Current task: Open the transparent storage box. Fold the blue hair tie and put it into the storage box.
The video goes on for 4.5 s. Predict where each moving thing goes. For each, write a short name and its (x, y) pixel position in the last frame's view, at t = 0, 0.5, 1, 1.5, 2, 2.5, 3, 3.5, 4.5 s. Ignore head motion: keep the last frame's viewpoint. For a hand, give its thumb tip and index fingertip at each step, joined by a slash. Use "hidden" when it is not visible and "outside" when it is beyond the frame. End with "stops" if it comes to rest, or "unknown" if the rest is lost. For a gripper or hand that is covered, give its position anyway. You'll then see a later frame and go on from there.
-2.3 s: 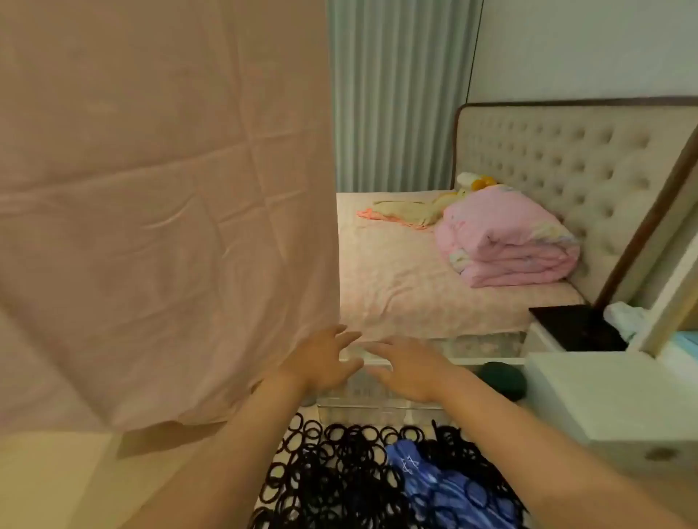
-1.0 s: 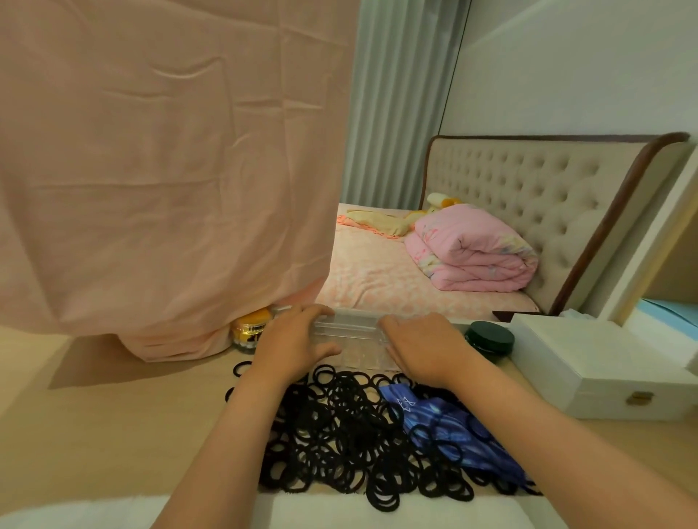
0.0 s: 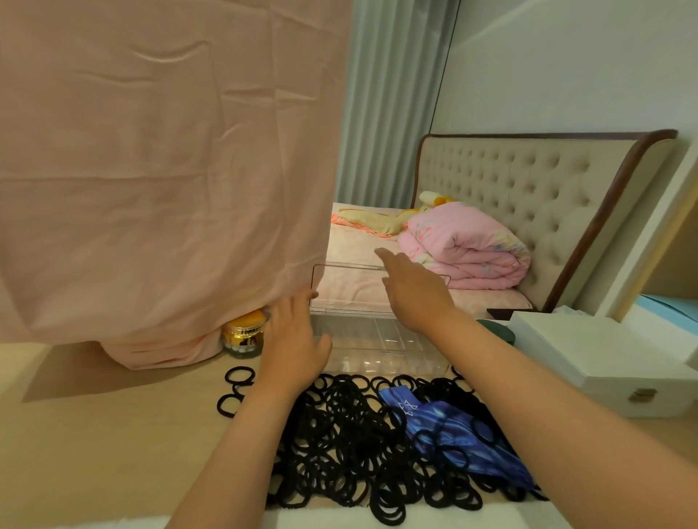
transparent plastic storage box: (376, 333) (366, 333) (373, 342) (400, 365) stops
blue patterned fabric hair band: (453, 434) (453, 434) (453, 434) (453, 434) (453, 422) (405, 374) (361, 357) (342, 341) (399, 382)
left hand: (328, 334)/(316, 295) (330, 328)/(333, 304) (329, 339)/(330, 312) (397, 366)/(410, 363) (400, 380)/(414, 365) (386, 324)/(403, 332) (331, 306)/(352, 300) (329, 274)/(341, 268) (388, 307)/(354, 295)
right hand: (388, 279)/(379, 247) (363, 301)/(364, 270) (358, 337)/(360, 310) (428, 369)/(427, 372) (439, 374)/(444, 380) (408, 342)/(400, 328) (389, 350)/(385, 376) (407, 394)/(402, 396) (401, 323)/(411, 314)

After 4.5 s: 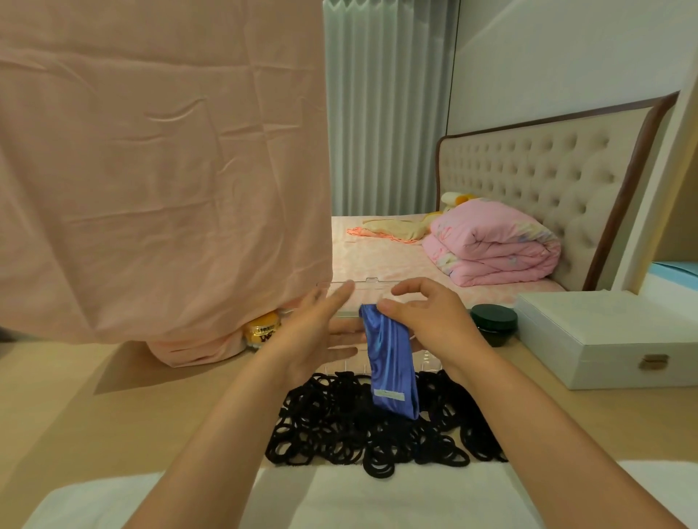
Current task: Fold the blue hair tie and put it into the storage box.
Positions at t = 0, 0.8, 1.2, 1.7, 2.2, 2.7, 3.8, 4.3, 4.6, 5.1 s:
blue patterned fabric hair band: (390, 360) (371, 353) (377, 341) (335, 329) (368, 342) (374, 348) (371, 328) (349, 304) (328, 314) (317, 338)
left hand: (363, 290)/(344, 286) (372, 319)/(371, 328) (370, 312)/(375, 315) (327, 304)/(334, 305) (363, 319)/(368, 311) (351, 331)/(372, 327) (363, 331)/(367, 311) (345, 318)/(339, 300) (304, 328)/(306, 316) (308, 345)/(310, 319)
right hand: (378, 303)/(389, 295) (379, 318)/(373, 326) (376, 324)/(370, 319) (403, 365)/(395, 353) (378, 324)/(374, 322) (387, 319)/(370, 321) (381, 312)/(369, 309) (343, 312)/(336, 311) (326, 313)/(335, 318) (313, 318)/(323, 328)

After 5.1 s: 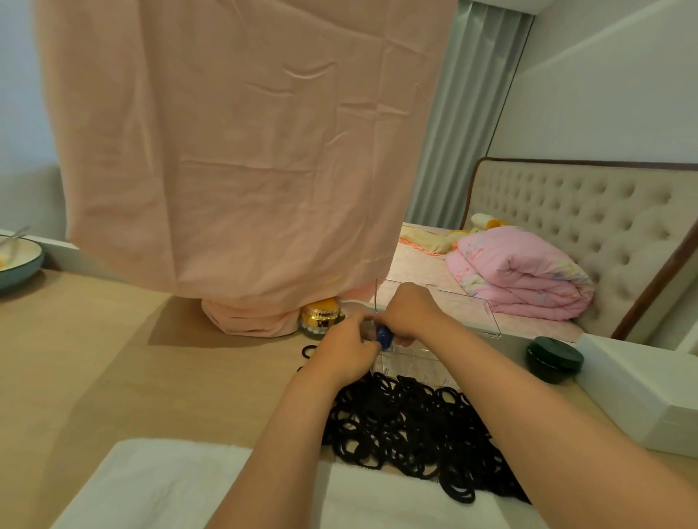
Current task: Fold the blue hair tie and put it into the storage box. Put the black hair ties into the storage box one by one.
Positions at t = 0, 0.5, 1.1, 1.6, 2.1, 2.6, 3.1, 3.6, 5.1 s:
bunch of black hair ties: hidden hidden hidden (421, 380) (391, 375) (419, 367) (391, 364) (391, 375) (434, 366)
left hand: (377, 341)/(378, 315) (380, 343)/(387, 325) (391, 373)/(408, 373) (427, 382)/(430, 377) (397, 374)/(409, 377) (418, 360)/(421, 363) (395, 362)/(401, 364) (393, 373)/(395, 383) (444, 365)/(438, 368)
right hand: (381, 314)/(395, 327) (392, 334)/(378, 337) (435, 388)/(416, 370) (415, 394)/(412, 388) (437, 401)/(426, 385) (420, 368)/(418, 362) (442, 395)/(431, 377) (448, 421)/(421, 401) (430, 362)/(426, 354)

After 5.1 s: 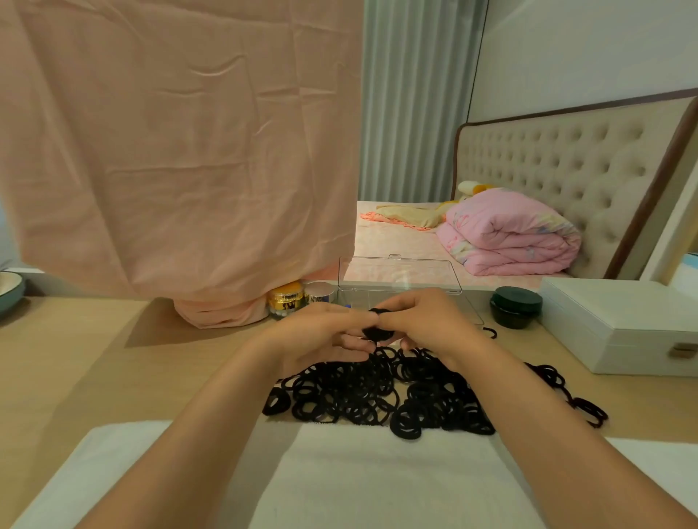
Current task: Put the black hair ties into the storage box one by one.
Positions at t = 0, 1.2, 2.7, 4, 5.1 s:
bunch of black hair ties: (378, 325) (363, 290) (359, 317) stops
bunch of black hair ties: hidden hidden hidden (389, 327) (349, 332)
left hand: (378, 321)/(382, 326) (344, 289)/(348, 280) (349, 307)/(355, 296) (346, 342)/(348, 323) (348, 333)/(355, 322)
right hand: (373, 322)/(370, 315) (364, 287)/(372, 291) (376, 302)/(358, 301) (384, 329)/(372, 315) (371, 322)/(373, 320)

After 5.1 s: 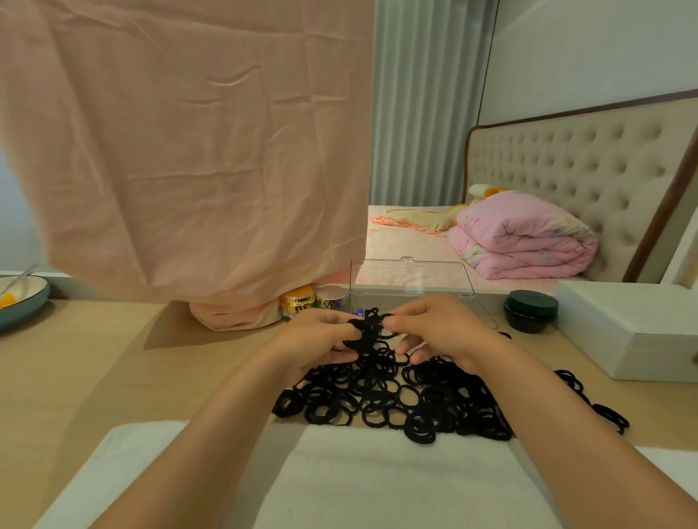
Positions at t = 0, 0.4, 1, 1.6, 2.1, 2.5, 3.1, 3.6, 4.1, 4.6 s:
bunch of black hair ties: (361, 335) (367, 333) (369, 334) (372, 327) (379, 331) (388, 297) (384, 307) (385, 319) stops
left hand: (360, 336)/(367, 326) (373, 333)/(379, 320) (365, 339)/(379, 325) (374, 325)/(385, 321) (372, 332)/(390, 316) (378, 291)/(380, 278) (371, 313)/(372, 291) (382, 323)/(381, 291) (381, 313)/(389, 299) (396, 353)/(409, 339)
right hand: (383, 325)/(385, 324) (366, 329)/(374, 328) (381, 318)/(380, 306) (368, 321)/(374, 322) (377, 331)/(370, 332) (388, 294)/(390, 298) (384, 309)/(400, 297) (405, 295)/(387, 302) (417, 308)/(399, 313) (407, 377)/(414, 370)

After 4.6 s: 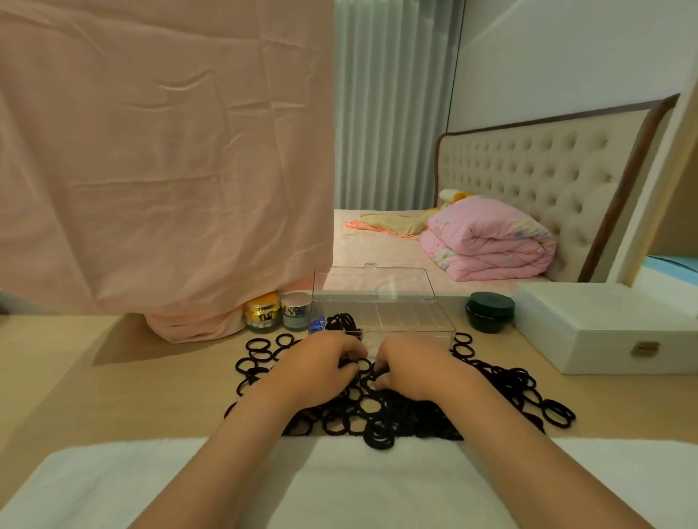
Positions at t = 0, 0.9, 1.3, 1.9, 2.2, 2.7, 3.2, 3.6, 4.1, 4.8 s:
bunch of black hair ties: hidden (376, 355) (364, 346) (347, 346) (335, 352) (345, 350) (360, 346) (345, 348) (349, 349) (362, 346)
left hand: (358, 360)/(371, 345) (366, 348)/(370, 337) (347, 349)/(350, 343) (346, 351)/(356, 337) (335, 349)/(344, 337) (347, 347)/(348, 336) (359, 344)/(364, 343) (339, 351)/(346, 337) (345, 351)/(353, 335) (354, 357)/(367, 337)
right hand: (370, 383)/(378, 376) (371, 358)/(367, 350) (372, 343)/(365, 336) (366, 344)/(363, 334) (381, 370)/(381, 370) (361, 334)/(358, 353) (362, 339)/(360, 352) (392, 404)/(380, 391) (373, 350)/(374, 351) (363, 349)/(363, 340)

